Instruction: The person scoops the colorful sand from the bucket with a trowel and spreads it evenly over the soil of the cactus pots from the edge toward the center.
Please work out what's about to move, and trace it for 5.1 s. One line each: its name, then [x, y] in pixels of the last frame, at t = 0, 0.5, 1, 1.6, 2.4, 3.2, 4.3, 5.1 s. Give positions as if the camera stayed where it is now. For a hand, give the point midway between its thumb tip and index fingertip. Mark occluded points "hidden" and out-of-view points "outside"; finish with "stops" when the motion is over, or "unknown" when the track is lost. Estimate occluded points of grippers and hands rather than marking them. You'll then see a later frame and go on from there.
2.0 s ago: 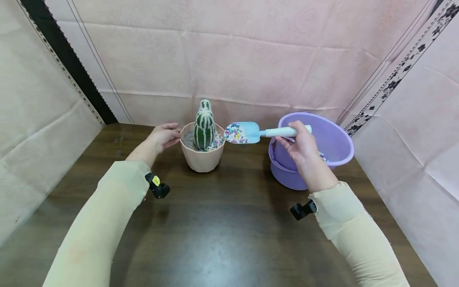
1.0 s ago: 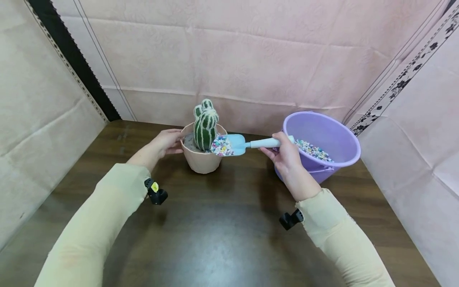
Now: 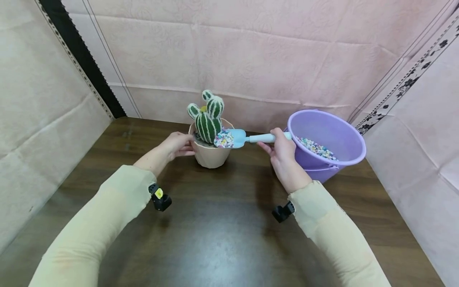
light blue trowel: [249, 139] [252, 137] [252, 133] [253, 133] [259, 123] [275, 119] [349, 137] [332, 147]
left hand: [191, 139] [193, 138] [192, 137] [196, 141] [195, 139] [196, 143] [284, 135] [292, 132]
right hand: [271, 132] [273, 128] [272, 123] [273, 122] [275, 110] [299, 106] [365, 127] [345, 134]

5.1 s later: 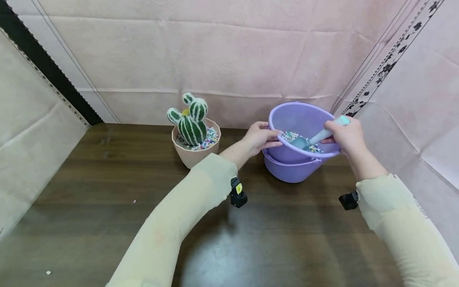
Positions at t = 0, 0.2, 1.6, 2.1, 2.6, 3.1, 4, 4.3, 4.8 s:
light blue trowel: [314, 140] [313, 139] [321, 125] [325, 125] [314, 117] [297, 115] [273, 119] [267, 122] [260, 125]
left hand: [274, 128] [274, 128] [273, 128] [272, 130] [237, 133] [183, 134] [172, 130] [171, 133] [171, 135]
right hand: [326, 126] [325, 125] [345, 116] [351, 118] [342, 110] [323, 107] [300, 109] [293, 111] [285, 112]

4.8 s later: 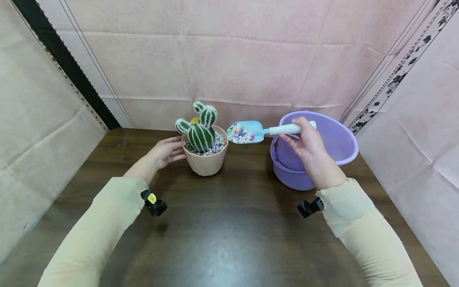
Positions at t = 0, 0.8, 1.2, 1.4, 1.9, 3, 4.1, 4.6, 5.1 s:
light blue trowel: [268, 132] [255, 132] [249, 133] [248, 133] [244, 137] [243, 132] [250, 116] [326, 109] [325, 145]
left hand: [183, 140] [184, 140] [183, 141] [182, 139] [184, 138] [188, 140] [185, 145] [225, 158] [266, 139]
right hand: [292, 121] [278, 121] [272, 123] [271, 124] [265, 126] [261, 119] [268, 100] [346, 94] [336, 130]

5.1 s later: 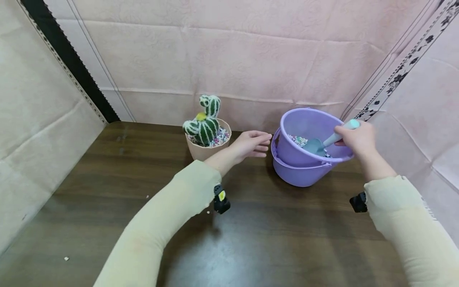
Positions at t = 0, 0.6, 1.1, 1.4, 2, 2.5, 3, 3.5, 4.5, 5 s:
light blue trowel: [326, 143] [326, 146] [322, 144] [323, 139] [327, 135] [323, 140] [320, 137] [324, 134] [329, 128] [305, 124]
left hand: [269, 136] [284, 133] [284, 132] [284, 133] [283, 133] [284, 133] [284, 133] [283, 133] [265, 141] [209, 150]
right hand: [338, 128] [334, 132] [338, 130] [343, 126] [350, 124] [341, 126] [337, 125] [348, 124] [355, 123] [331, 118]

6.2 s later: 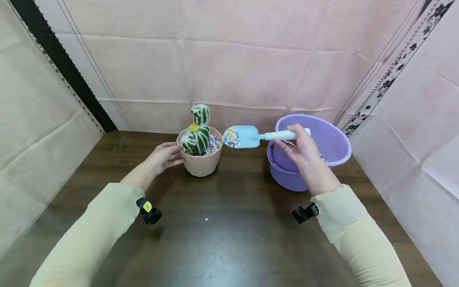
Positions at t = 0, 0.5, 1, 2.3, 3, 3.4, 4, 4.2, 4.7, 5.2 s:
light blue trowel: [263, 136] [252, 143] [245, 149] [246, 140] [246, 137] [246, 134] [243, 129] [244, 128] [260, 126] [284, 124]
right hand: [287, 128] [275, 134] [267, 140] [265, 128] [264, 123] [262, 119] [257, 111] [259, 111] [279, 111] [307, 108]

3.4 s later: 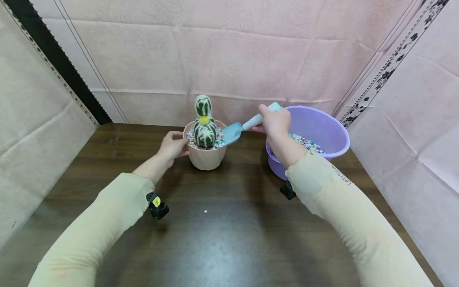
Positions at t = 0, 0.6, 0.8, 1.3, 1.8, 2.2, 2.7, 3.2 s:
light blue trowel: [245, 127] [243, 121] [244, 121] [260, 118] [285, 116] [323, 110] [340, 126] hidden
right hand: [262, 111] [257, 103] [260, 103] [279, 104] [308, 100] [349, 96] [361, 112] unknown

